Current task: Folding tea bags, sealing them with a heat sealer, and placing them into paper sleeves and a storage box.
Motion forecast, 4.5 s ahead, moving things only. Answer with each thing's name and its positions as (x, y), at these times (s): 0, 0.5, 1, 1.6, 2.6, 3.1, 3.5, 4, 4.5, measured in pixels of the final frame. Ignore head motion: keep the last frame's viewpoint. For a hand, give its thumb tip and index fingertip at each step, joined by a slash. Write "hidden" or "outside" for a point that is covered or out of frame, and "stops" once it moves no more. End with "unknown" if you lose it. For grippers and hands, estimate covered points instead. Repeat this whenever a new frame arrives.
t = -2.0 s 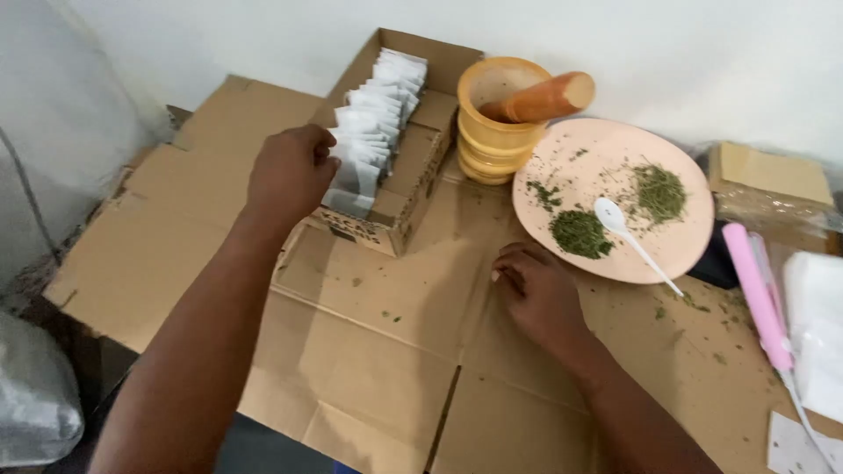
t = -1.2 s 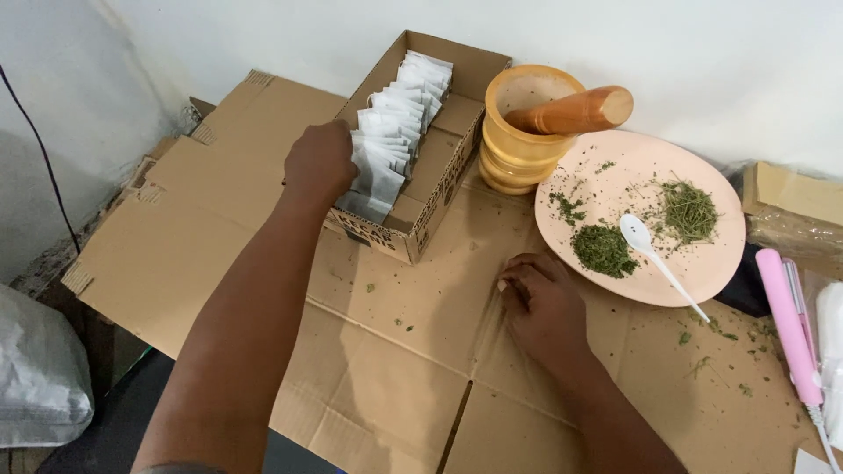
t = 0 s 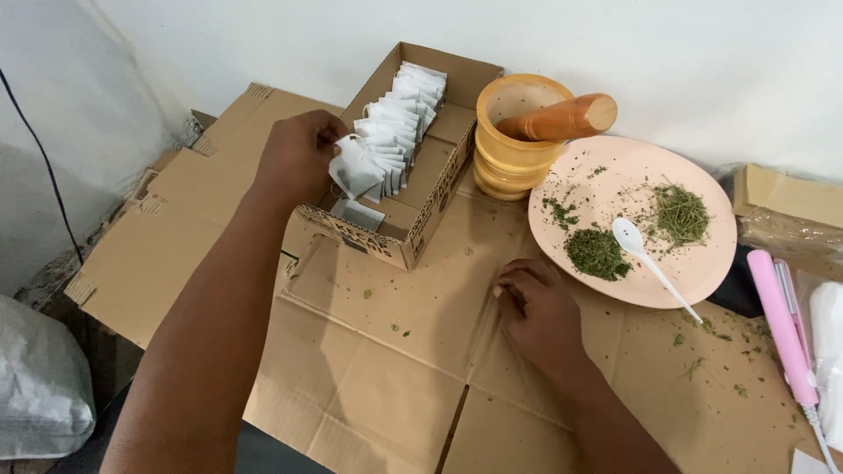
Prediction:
white filled tea bag with string: (354, 171) (358, 171) (371, 180) (378, 179) hidden hidden hidden (471, 186) (471, 186)
white filled tea bag with string: (357, 215) (357, 215) (357, 215) (357, 215) (368, 224) (369, 224) (357, 209) (445, 184) (538, 274)
left hand: (335, 150)/(342, 137) (338, 152)/(351, 140) (347, 167)/(360, 157) (346, 167)/(364, 140) (371, 216)/(366, 205) (374, 206)/(373, 208) (369, 186)/(370, 188) (440, 197)/(450, 185) (554, 285)/(570, 261)
right hand: (503, 288)/(499, 287) (501, 286)/(497, 285) (503, 287)/(500, 286) (500, 286)/(500, 286) (504, 286)/(501, 285) (503, 286)/(499, 285) (503, 285)/(501, 285) (511, 280)/(507, 275) (551, 272)/(559, 254)

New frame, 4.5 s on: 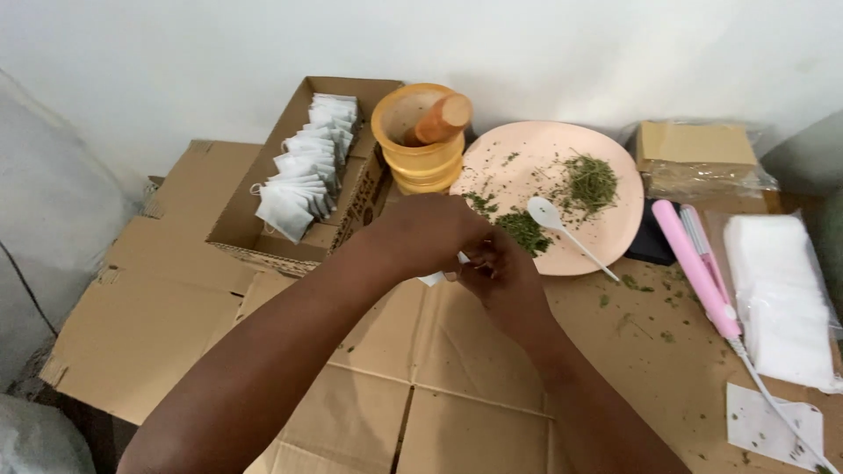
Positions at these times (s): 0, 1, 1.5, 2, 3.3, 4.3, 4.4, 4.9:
white filled tea bag with string: (444, 270) (494, 224) (483, 226) (486, 231) (482, 238) (484, 245) (485, 245) (478, 236)
left hand: (458, 277)/(469, 251) (475, 230)/(490, 222) (472, 238)/(477, 230) (487, 244)/(483, 233) (477, 233)/(479, 230) (485, 241)/(484, 234) (488, 242)/(484, 235) (475, 239)/(477, 228)
right hand: (458, 265)/(465, 246) (504, 229)/(504, 231) (508, 230)/(507, 223) (512, 227)/(510, 224) (505, 229)/(505, 230) (512, 234)/(516, 228) (515, 233)/(519, 226) (690, 225)/(695, 216)

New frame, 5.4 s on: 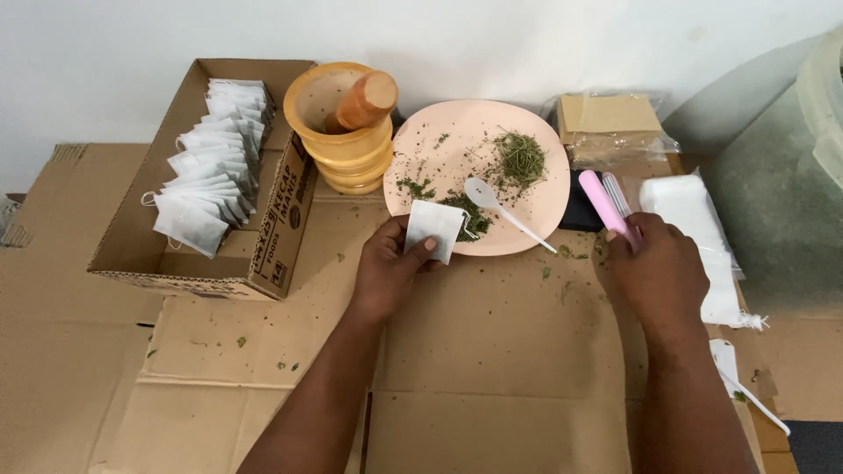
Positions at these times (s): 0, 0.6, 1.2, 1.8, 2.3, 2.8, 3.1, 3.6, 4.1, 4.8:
white filled tea bag with string: (433, 230) (447, 238) (466, 256) (467, 260) (467, 261) (468, 262) (469, 262) stops
pink heat sealer: (622, 230) (627, 207) (535, 251) stops
left hand: (433, 240)/(429, 221) (445, 248)/(440, 227) (466, 265)/(465, 246) (468, 265)/(467, 250) (469, 266)/(470, 252) (469, 269)/(470, 255) (472, 268)/(471, 253) stops
right hand: (618, 239)/(627, 228) (616, 236)/(630, 211) (533, 283)/(535, 233) (522, 281)/(522, 241) (522, 276)/(522, 244) (524, 278)/(523, 244) (525, 273)/(522, 244) (527, 273)/(528, 241) stops

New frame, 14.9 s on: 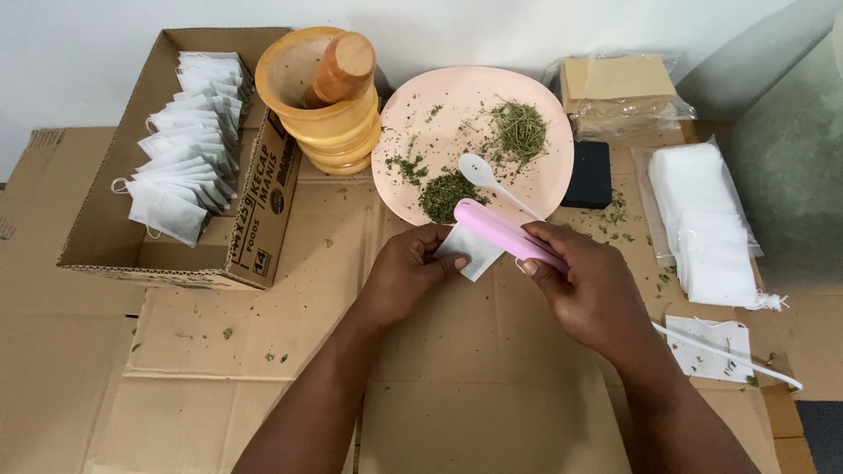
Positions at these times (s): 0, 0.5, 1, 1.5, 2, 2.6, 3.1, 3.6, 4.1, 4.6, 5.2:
white filled tea bag with string: (469, 249) (470, 248) (470, 248) (470, 248) (470, 248) (468, 248) (473, 241) (471, 241) (448, 240) (409, 231) (408, 230)
pink heat sealer: (519, 242) (520, 243) (519, 243) (520, 243) (519, 242) (517, 242) (640, 192) (632, 202) stops
left hand: (467, 259)/(469, 237) (466, 258)/(469, 237) (468, 257)/(469, 237) (468, 258)/(470, 238) (466, 258)/(468, 238) (468, 256)/(470, 236) (465, 260)/(467, 242) (461, 259)/(462, 243) (439, 248)/(436, 250) (398, 240)/(382, 252) (392, 232)/(394, 227)
right hand: (526, 258)/(524, 225) (526, 256)/(524, 226) (525, 256)/(525, 228) (525, 258)/(527, 225) (526, 259)/(526, 226) (523, 258)/(522, 223) (631, 215)/(644, 201) (626, 221)/(649, 190) (614, 224)/(633, 193) stops

